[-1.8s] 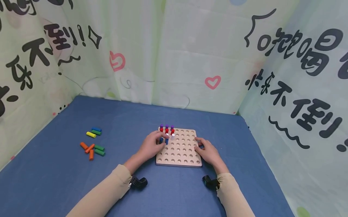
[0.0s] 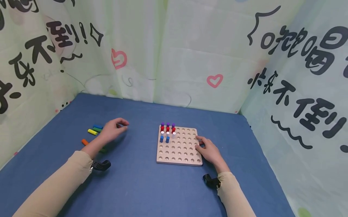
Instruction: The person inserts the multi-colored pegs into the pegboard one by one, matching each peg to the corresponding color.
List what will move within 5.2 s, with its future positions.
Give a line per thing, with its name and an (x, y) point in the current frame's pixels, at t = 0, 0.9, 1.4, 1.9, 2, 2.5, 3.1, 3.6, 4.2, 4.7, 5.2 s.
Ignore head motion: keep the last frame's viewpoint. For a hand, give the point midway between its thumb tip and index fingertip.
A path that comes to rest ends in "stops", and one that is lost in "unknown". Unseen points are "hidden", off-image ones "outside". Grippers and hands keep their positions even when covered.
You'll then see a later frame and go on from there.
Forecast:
blue peg: (98, 127) (100, 127) (101, 127) (109, 128) (111, 127) (118, 127) (131, 126) (146, 131) (162, 132) (171, 136) (173, 140)
left hand: (134, 125) (113, 126) (109, 128) (117, 129) (120, 129) (127, 128) (140, 127) (155, 129) (169, 129) (177, 133) (179, 138)

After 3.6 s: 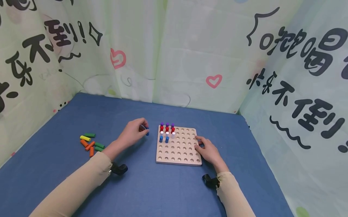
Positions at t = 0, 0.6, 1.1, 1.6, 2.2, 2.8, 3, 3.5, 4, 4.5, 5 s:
blue peg: (145, 131) (161, 132) (170, 136) (172, 140) stops
left hand: (154, 129) (168, 129) (176, 133) (178, 138) (178, 139) (175, 141) (172, 143) (160, 148) (142, 150) (121, 147) (111, 146)

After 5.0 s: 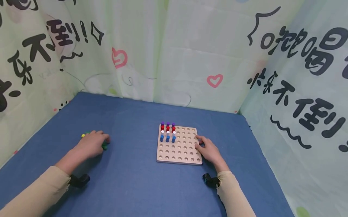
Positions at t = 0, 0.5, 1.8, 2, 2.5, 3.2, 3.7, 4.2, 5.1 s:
green peg: (105, 144) (109, 142) (156, 137) (158, 139) (159, 141) (161, 144) stops
green peg: (104, 148) (104, 148) (104, 148) (104, 148) (104, 148) (104, 148) (109, 146) (113, 143) (136, 134)
left hand: (112, 145) (117, 143) (164, 139) (165, 140) (168, 143) (152, 143) (134, 143) (121, 146) (145, 137)

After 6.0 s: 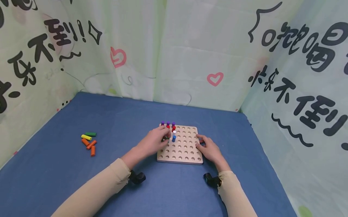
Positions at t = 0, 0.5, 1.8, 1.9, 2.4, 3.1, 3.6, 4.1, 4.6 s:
green peg: (91, 134) (91, 134) (91, 134) (91, 134) (95, 132) (101, 130) (115, 130) (128, 129) (141, 129)
left hand: (173, 139) (174, 142) (146, 138) (141, 138) (119, 134) (107, 131) (109, 131) (127, 134) (151, 130)

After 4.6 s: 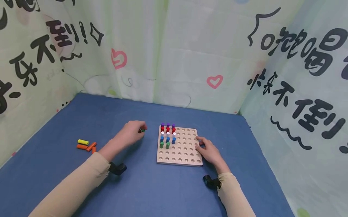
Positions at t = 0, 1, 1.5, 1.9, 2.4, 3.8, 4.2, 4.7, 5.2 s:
green peg: (141, 130) (173, 147) stops
orange peg: (82, 146) (82, 146) (82, 146) (82, 146) (82, 146) hidden hidden (107, 133) (138, 137)
orange peg: (91, 146) (91, 146) (91, 146) (91, 146) (91, 146) (93, 147) (99, 146) stops
orange peg: (94, 150) (94, 150) (94, 150) (94, 150) (94, 150) (97, 149) (103, 147) (105, 149) (105, 149)
left hand: (151, 131) (180, 143) (180, 145) (173, 144) (154, 144) (99, 149) (104, 146) (120, 132) (143, 130)

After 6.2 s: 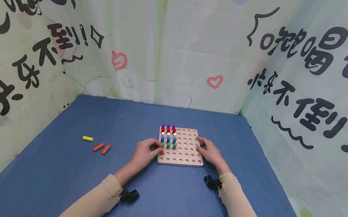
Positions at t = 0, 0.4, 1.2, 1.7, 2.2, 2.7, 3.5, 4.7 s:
orange peg: (98, 147) (98, 147) (98, 147) (99, 147) (99, 146) (104, 143) (131, 137) (167, 148)
left hand: (167, 147) (171, 150) (160, 149) (129, 144) (107, 146) (113, 142) (138, 133) (172, 144)

